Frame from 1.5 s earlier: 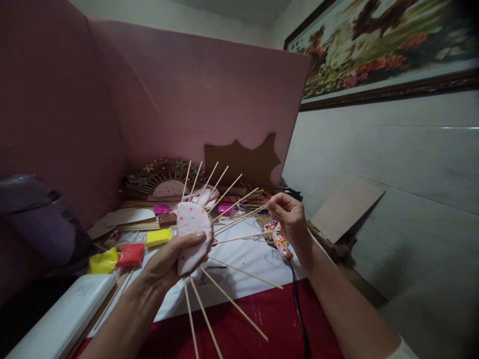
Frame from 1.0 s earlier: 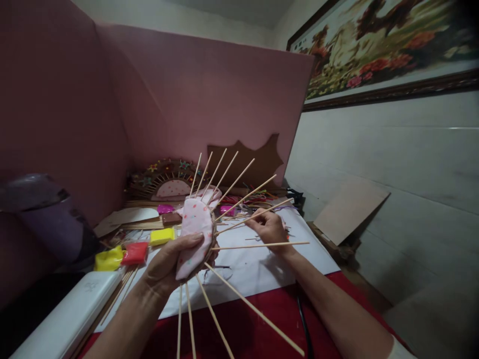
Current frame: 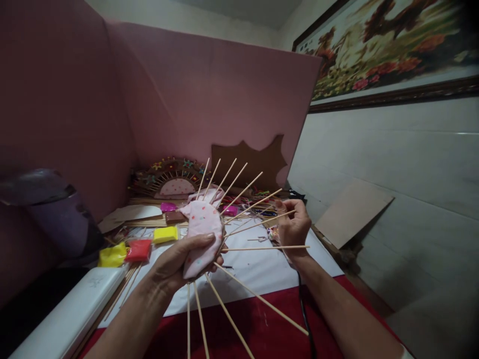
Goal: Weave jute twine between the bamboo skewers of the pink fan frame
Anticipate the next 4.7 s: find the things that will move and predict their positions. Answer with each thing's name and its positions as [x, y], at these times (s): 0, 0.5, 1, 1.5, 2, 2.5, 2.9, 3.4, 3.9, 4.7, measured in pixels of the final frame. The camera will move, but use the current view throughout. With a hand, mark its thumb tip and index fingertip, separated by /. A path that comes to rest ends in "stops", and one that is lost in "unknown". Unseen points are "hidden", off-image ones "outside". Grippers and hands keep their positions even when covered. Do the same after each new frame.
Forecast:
pink fan frame with bamboo skewers: [204, 236] [203, 237] [201, 237] [200, 237] [195, 233] [191, 232] [209, 240] [208, 240] [203, 237] [212, 244]
jute twine: [262, 221] [259, 222] [257, 218] [258, 220] [254, 218] [254, 219] [243, 233] [244, 236] [252, 248] [250, 255]
right hand: [277, 201]/[281, 207] [285, 199]/[288, 204] [272, 205]/[273, 211] [278, 203]/[281, 207] [275, 202]/[278, 209] [275, 205]/[277, 209] [250, 220]/[254, 222] [241, 233]/[233, 227] [247, 227]/[247, 237] [243, 227]/[244, 231]

